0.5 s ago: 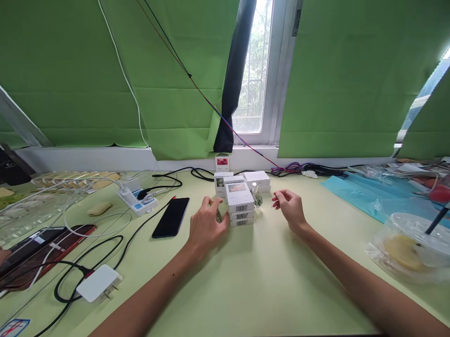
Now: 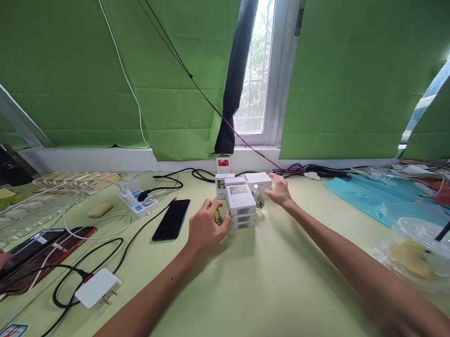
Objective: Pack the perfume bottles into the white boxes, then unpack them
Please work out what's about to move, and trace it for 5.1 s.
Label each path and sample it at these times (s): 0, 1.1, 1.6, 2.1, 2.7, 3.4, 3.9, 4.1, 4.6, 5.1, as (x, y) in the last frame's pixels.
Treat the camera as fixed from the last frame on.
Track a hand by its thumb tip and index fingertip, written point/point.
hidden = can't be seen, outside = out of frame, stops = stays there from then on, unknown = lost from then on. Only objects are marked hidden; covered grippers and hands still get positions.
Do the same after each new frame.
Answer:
gold-capped glass perfume bottle: (218, 216) (218, 218) (218, 218) (220, 219) (224, 234) (226, 235) (228, 237) (229, 239) stops
white box with yellow flower picture: (258, 179) (257, 179) (259, 180) (271, 187) (280, 195) (281, 194) stops
white box with green picture: (262, 188) hidden hidden (269, 197) (280, 206) stops
left hand: (227, 211)/(223, 209) (227, 211)/(224, 213) (227, 212)/(224, 214) (228, 213)/(227, 213) (226, 217)/(227, 219) (227, 218)/(230, 218) (230, 218)/(232, 220) (232, 220)/(233, 222) stops
right hand: (268, 190)/(266, 175) (256, 187)/(253, 179) (254, 188)/(259, 180) (266, 197)/(272, 185) (277, 208)/(283, 192) (274, 205)/(285, 187) (281, 204)/(286, 187) stops

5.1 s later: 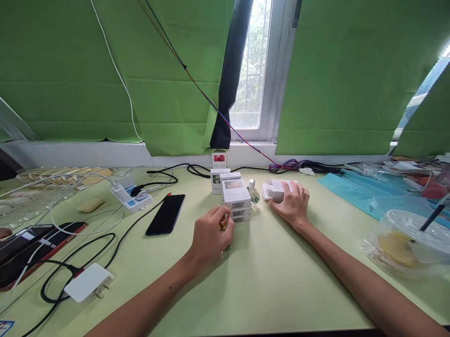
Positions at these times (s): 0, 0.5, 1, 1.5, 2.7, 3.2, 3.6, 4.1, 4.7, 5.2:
gold-capped glass perfume bottle: (224, 236) (225, 237) (224, 237) (226, 237) (227, 237) (227, 237) (232, 235) (234, 233) (233, 234) (231, 236)
white box with yellow flower picture: (278, 188) (277, 188) (275, 191) (274, 192) (274, 193) (275, 193) (275, 194) (277, 193) (280, 190) (286, 177)
left hand: (227, 217)/(230, 219) (228, 218)/(231, 220) (228, 219)/(231, 222) (230, 220)/(233, 222) (233, 219)/(237, 224) (234, 219)/(238, 222) (241, 221)/(238, 219) (242, 220)/(236, 217) (234, 219)/(239, 220) (236, 218)/(234, 222)
right hand: (273, 198)/(282, 184) (272, 197)/(281, 183) (280, 202)/(279, 185) (279, 205)/(274, 186) (279, 204)/(274, 190) (277, 202)/(275, 187) (275, 205)/(275, 187) (275, 206)/(277, 186) (276, 201)/(279, 183) (299, 175)/(279, 171)

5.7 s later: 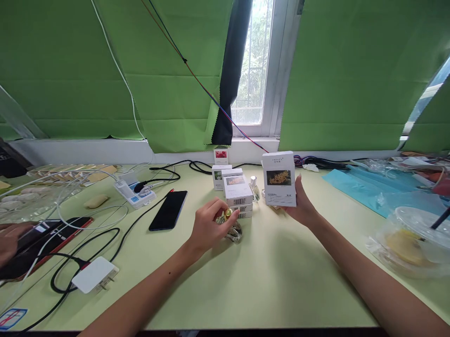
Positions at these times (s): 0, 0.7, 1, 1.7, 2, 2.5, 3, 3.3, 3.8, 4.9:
gold-capped glass perfume bottle: (232, 227) (230, 225) (232, 223) (247, 221) (260, 214) stops
white box with yellow flower picture: (279, 179) (266, 192) (265, 196) (277, 194) (279, 210) (251, 221) (241, 221) (241, 226) (241, 230) (243, 232)
left hand: (236, 210)/(225, 218) (234, 207)/(220, 218) (237, 208)/(224, 215) (242, 218)/(242, 211) (246, 224)/(254, 220) (222, 212)/(226, 202) (240, 245)/(229, 196) (243, 241)/(238, 209) (236, 229)/(232, 223) (243, 231)/(240, 225)
right hand: (297, 174)/(269, 176) (277, 195)/(258, 194) (276, 202)/(258, 194) (276, 207)/(264, 190) (267, 237)/(260, 199) (241, 263)/(245, 200) (234, 259)/(239, 202) (233, 257)/(239, 198) (234, 258)/(238, 203) (259, 217)/(252, 213)

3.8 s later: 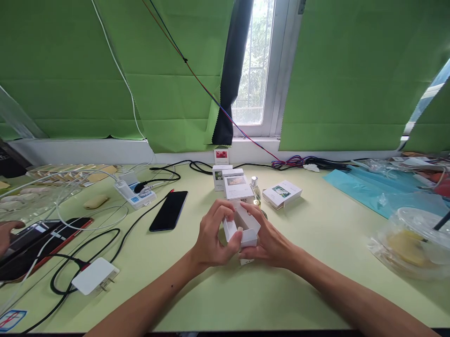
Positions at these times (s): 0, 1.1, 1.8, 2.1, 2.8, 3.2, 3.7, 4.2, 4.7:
left hand: (237, 229)/(234, 224) (245, 232)/(242, 226) (250, 243)/(243, 223) (252, 243)/(245, 222) (253, 241)/(252, 216) (255, 242)/(245, 209) (255, 243)/(254, 218) stops
right hand: (235, 258)/(239, 204) (260, 218)/(253, 213) (264, 214)/(259, 220) (265, 215)/(262, 221) (266, 215)/(265, 224) (265, 216)/(264, 224) (266, 214)/(267, 225) (266, 214)/(266, 223) (267, 214)/(262, 216)

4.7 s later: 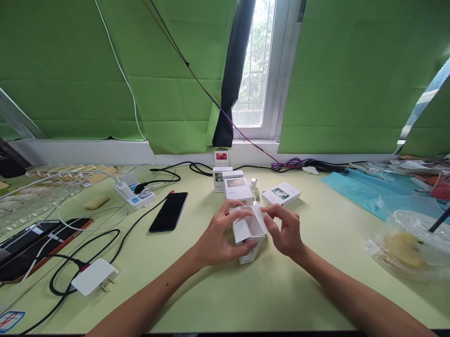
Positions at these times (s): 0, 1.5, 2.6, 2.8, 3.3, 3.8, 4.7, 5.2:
gold-capped glass perfume bottle: hidden (260, 221) (261, 230) (261, 228) (275, 202) (269, 210) (263, 217) (262, 219)
white box with yellow flower picture: (248, 233) (241, 227) (244, 229) (244, 230) (241, 231) (242, 236) stops
left hand: (254, 243)/(255, 218) (247, 232)/(245, 212) (252, 238)/(251, 217) (251, 238)/(250, 218) (249, 237)/(247, 216) (254, 243)/(251, 216) (258, 245)/(252, 214) (257, 245)/(252, 214)
right hand: (266, 215)/(262, 218) (258, 220)/(255, 202) (259, 227)/(253, 214) (262, 226)/(254, 209) (275, 199)/(281, 191) (273, 200)/(279, 195) (266, 205)/(272, 199) (263, 206)/(270, 202)

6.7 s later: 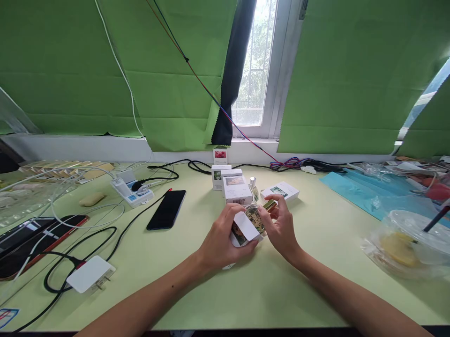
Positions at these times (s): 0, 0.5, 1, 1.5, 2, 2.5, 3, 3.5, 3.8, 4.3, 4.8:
right hand: (259, 207)/(265, 203) (261, 206)/(266, 202) (259, 207)/(264, 204) (259, 207)/(265, 204) (262, 205)/(268, 204) (262, 205)/(269, 203) (261, 205)/(267, 204) (262, 204)/(268, 203) (264, 202)/(268, 204) (273, 198)/(268, 205) (271, 199)/(268, 206)

